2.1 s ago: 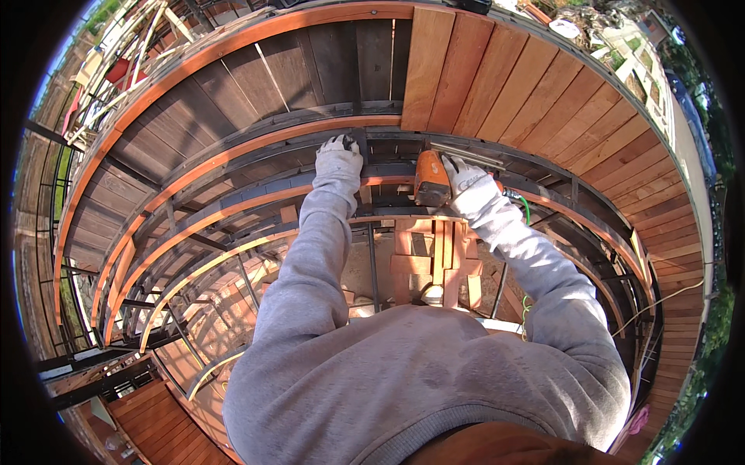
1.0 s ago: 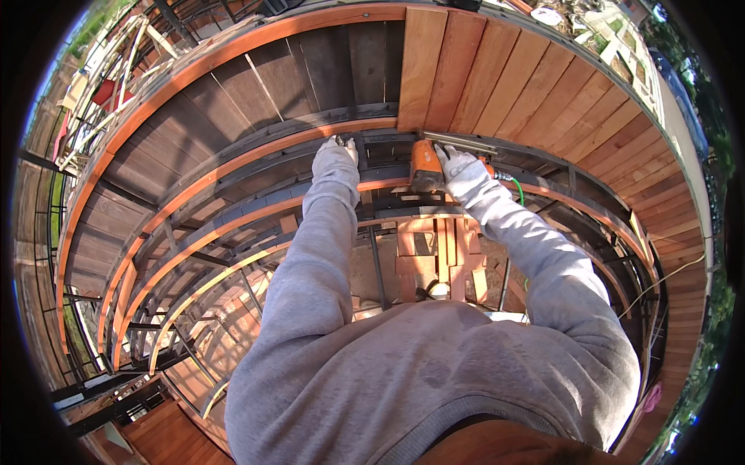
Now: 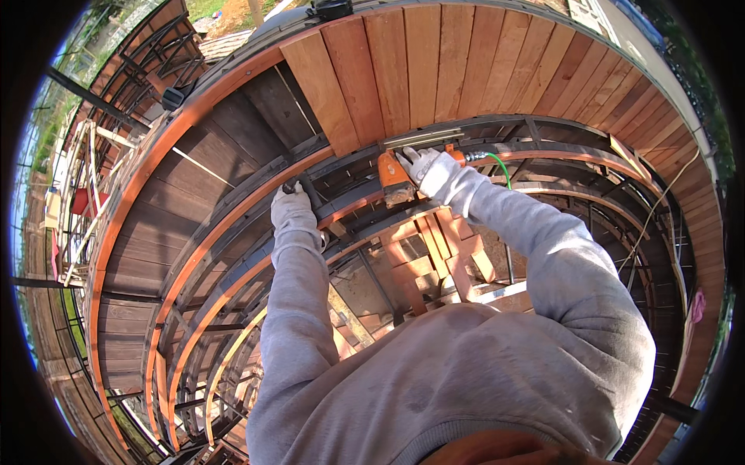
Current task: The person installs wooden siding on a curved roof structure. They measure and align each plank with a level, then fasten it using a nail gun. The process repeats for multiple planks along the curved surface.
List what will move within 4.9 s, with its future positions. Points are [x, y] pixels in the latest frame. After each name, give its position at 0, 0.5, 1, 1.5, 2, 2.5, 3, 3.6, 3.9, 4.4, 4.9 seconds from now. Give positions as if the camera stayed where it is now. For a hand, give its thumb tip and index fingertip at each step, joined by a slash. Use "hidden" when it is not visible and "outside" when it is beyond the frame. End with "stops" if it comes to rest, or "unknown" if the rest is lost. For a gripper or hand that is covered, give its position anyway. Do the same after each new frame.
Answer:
orange pneumatic nail gun: [410, 167] [429, 159] [433, 156] [450, 164] stops
left hand: [298, 182]/[289, 183] [290, 184]/[282, 187] [293, 180]/[287, 181] [298, 180]/[299, 183] [309, 199]/[307, 196] [409, 358]/[404, 357] [422, 375]/[418, 375] [432, 380]/[426, 379] [448, 388]/[444, 387] [444, 392]/[442, 390] [451, 359]/[446, 359]
right hand: [415, 173]/[401, 152] [432, 179]/[414, 150] [440, 182]/[429, 147] [498, 296]/[508, 277] [513, 336]/[518, 330] [458, 256]/[456, 237] [477, 304]/[477, 295] [492, 297]/[493, 290] [492, 303]/[496, 292] [509, 302]/[511, 295] [522, 281]/[520, 276]

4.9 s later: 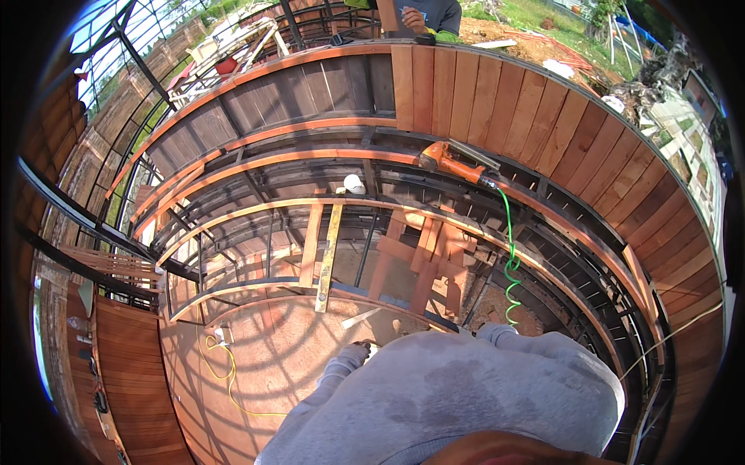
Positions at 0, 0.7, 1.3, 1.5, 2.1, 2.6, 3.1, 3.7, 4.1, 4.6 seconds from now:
short reddish wooden plank: [388, 14] [388, 14] [388, 14] [380, 90] [386, 89] [387, 89] stops
left hand: [368, 352]/[366, 352] [330, 322]/[330, 325] [363, 116]/[354, 107] [377, 103]/[370, 94] [386, 104]/[379, 101] [387, 112]/[384, 112] [385, 241]/[388, 229] unknown
right hand: [475, 336]/[478, 334] [502, 87]/[511, 70] [515, 73]/[530, 62] [514, 69]/[525, 62] [514, 72]/[526, 63] [518, 75]/[532, 65] [514, 72]/[530, 64] [508, 61]/[513, 54] [407, 299]/[408, 294] [360, 346]/[362, 337]

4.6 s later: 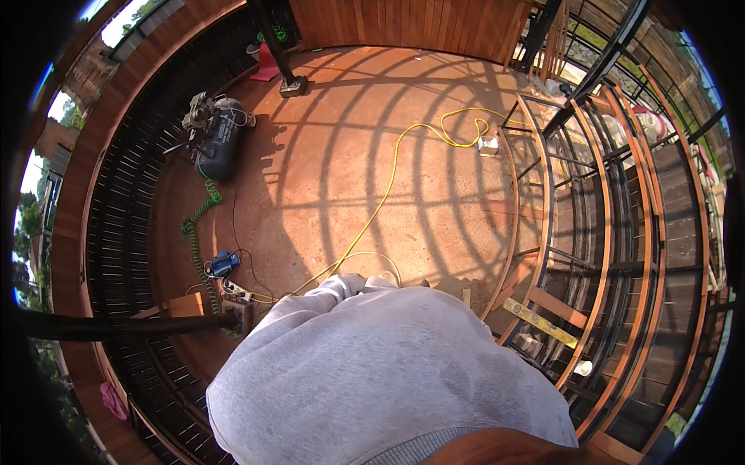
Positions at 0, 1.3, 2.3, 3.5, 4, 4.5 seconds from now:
left hand: [367, 291]/[366, 289] [381, 247]/[378, 250] [376, 306]/[376, 311] [360, 223]/[359, 234] [368, 247]/[366, 251] [386, 280]/[386, 283]
right hand: [457, 327]/[462, 328] [474, 218]/[478, 224] [405, 197]/[414, 193] [411, 159]/[420, 160] [404, 153]/[408, 152] [389, 162]/[395, 159]

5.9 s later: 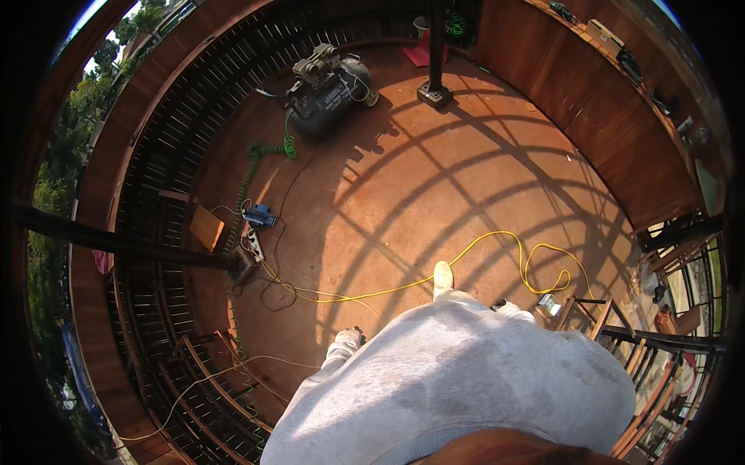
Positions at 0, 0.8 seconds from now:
left hand: [363, 333]/[361, 335] [336, 310]/[336, 314]
right hand: [492, 306]/[498, 303] [409, 173]/[412, 176]

